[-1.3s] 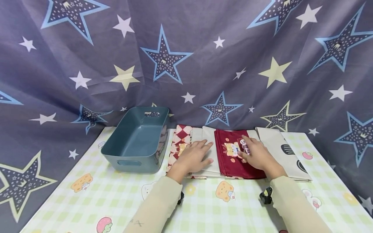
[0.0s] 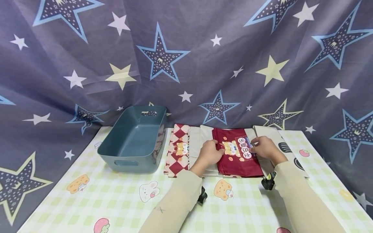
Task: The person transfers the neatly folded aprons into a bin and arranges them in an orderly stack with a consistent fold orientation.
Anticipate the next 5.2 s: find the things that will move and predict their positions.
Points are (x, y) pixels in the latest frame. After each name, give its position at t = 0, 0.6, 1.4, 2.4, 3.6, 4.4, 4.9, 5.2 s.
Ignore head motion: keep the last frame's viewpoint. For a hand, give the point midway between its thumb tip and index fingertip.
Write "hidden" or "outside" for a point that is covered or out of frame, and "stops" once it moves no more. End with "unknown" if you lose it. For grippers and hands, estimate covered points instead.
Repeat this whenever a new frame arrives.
folded dark red apron with cartoon dog: (236, 152) (236, 152) (239, 151) (231, 137) (208, 124) (186, 123) (170, 123) (161, 122)
left hand: (214, 144) (211, 147) (218, 144) (208, 131) (184, 118) (162, 115) (147, 115) (139, 115)
right hand: (245, 147) (244, 148) (243, 144) (240, 133) (221, 122) (201, 120) (186, 120) (177, 118)

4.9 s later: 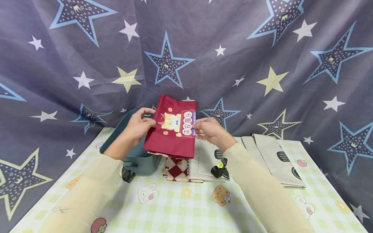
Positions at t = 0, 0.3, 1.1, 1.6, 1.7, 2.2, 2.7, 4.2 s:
folded dark red apron with cartoon dog: (173, 126) (165, 125) (147, 123) (142, 124) (142, 124) (142, 129) (139, 140) (141, 144)
left hand: (151, 117) (143, 117) (128, 115) (126, 115) (126, 116) (127, 119) (126, 126) (150, 122)
right hand: (188, 124) (179, 122) (165, 117) (163, 119) (162, 120) (163, 120) (163, 120) (180, 123)

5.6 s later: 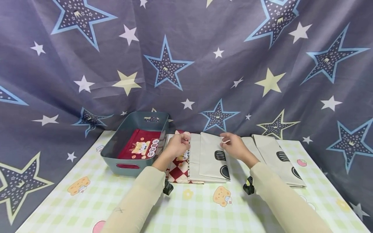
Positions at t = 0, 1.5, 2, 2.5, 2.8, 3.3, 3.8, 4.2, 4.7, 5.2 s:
folded cream apron with black utensil print: (210, 157) (210, 156) (210, 156) (209, 152) (209, 148) (208, 142) (204, 136) (200, 133) (193, 130) (183, 129)
left hand: (185, 142) (186, 148) (188, 148) (188, 145) (187, 141) (185, 136) (182, 130) (178, 127) (171, 124) (162, 122)
right hand: (216, 139) (217, 154) (216, 152) (217, 147) (217, 142) (217, 137) (214, 131) (211, 127) (205, 124) (195, 122)

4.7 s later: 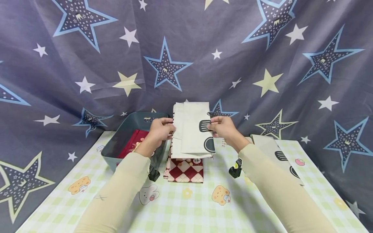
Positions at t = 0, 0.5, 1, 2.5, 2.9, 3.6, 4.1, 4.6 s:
folded cream apron with black utensil print: (192, 129) (182, 129) (170, 129) (141, 133) (142, 134) (143, 144) stops
left hand: (170, 124) (162, 122) (150, 121) (126, 123) (127, 125) (126, 125) (130, 125) (138, 127)
right hand: (204, 124) (194, 122) (182, 122) (156, 127) (155, 125) (158, 124) (161, 126) (167, 128)

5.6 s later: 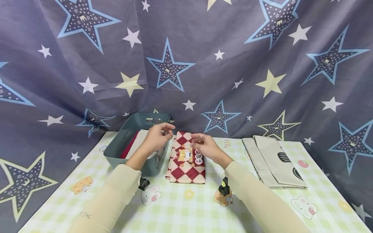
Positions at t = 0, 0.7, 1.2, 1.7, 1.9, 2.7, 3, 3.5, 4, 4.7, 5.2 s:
folded red and cream checkered apron: (187, 157) (188, 156) (189, 156) (196, 157) (201, 158) (204, 159) (205, 159) (204, 159) (204, 159) (204, 158) (207, 156)
left hand: (169, 132) (184, 154) (183, 167) (190, 168) (196, 169) (195, 164) (191, 160) (188, 155) (186, 154) (187, 152) (189, 150)
right hand: (186, 140) (190, 154) (190, 162) (198, 163) (203, 164) (211, 156) (214, 152) (215, 156) (214, 157) (212, 154) (213, 149)

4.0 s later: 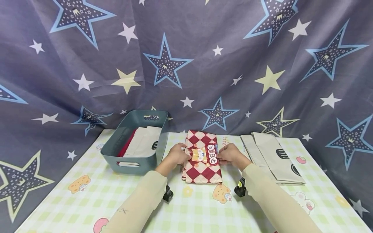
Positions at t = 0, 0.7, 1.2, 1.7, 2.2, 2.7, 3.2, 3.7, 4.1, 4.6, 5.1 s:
folded red and cream checkered apron: (202, 157) (203, 156) (205, 154) (206, 148) (203, 139) (199, 134) (191, 128) (181, 126) (168, 126) (155, 125) (146, 125)
left hand: (184, 151) (186, 150) (188, 148) (188, 142) (184, 132) (179, 126) (170, 121) (161, 119) (151, 118) (139, 117) (130, 115)
right hand: (212, 155) (211, 151) (211, 147) (213, 140) (212, 133) (209, 128) (201, 123) (191, 120) (180, 121) (168, 118) (162, 121)

